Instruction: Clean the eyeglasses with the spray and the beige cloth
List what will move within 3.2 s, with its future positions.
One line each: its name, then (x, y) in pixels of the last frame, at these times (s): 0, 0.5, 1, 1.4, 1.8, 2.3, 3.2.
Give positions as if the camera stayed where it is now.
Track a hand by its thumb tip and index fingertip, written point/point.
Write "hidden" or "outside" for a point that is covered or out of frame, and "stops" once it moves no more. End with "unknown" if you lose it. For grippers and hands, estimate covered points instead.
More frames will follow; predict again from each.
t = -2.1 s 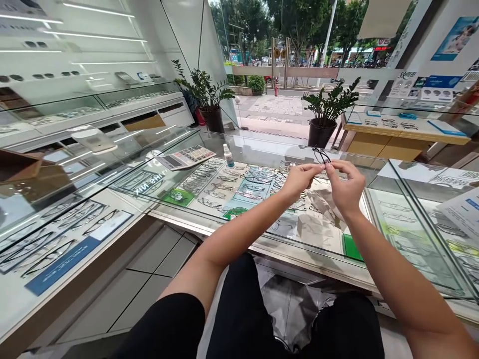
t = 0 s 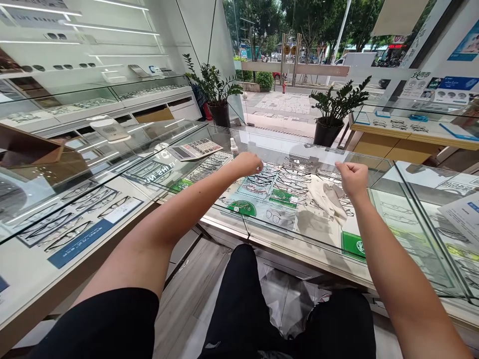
black thin-framed eyeglasses: (264, 168) (263, 158) (319, 144) (328, 156) (328, 156) (324, 154) (328, 161)
left hand: (257, 172)/(258, 172) (258, 161)/(259, 162) (321, 145)/(313, 148) (334, 156)/(324, 158) (331, 156)/(322, 159) (327, 157)/(318, 160) (334, 162)/(323, 166)
right hand: (337, 164)/(353, 177) (336, 163)/(352, 177) (335, 158)/(342, 171) (331, 156)/(330, 161) (333, 155)/(332, 163) (353, 151)/(359, 150) (331, 160)/(346, 152)

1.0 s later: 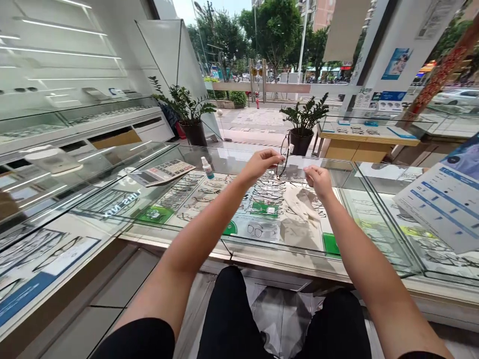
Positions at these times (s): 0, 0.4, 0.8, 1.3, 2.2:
black thin-framed eyeglasses: (284, 157) (295, 166) (294, 167) (292, 165) (296, 171)
left hand: (286, 157)/(281, 161) (298, 166)/(293, 169) (296, 166)/(291, 169) (294, 168)/(288, 171) (301, 172)/(293, 176)
right hand: (301, 167)/(309, 178) (297, 166)/(298, 171) (297, 165)/(300, 172) (316, 159)/(321, 158) (300, 170)/(311, 161)

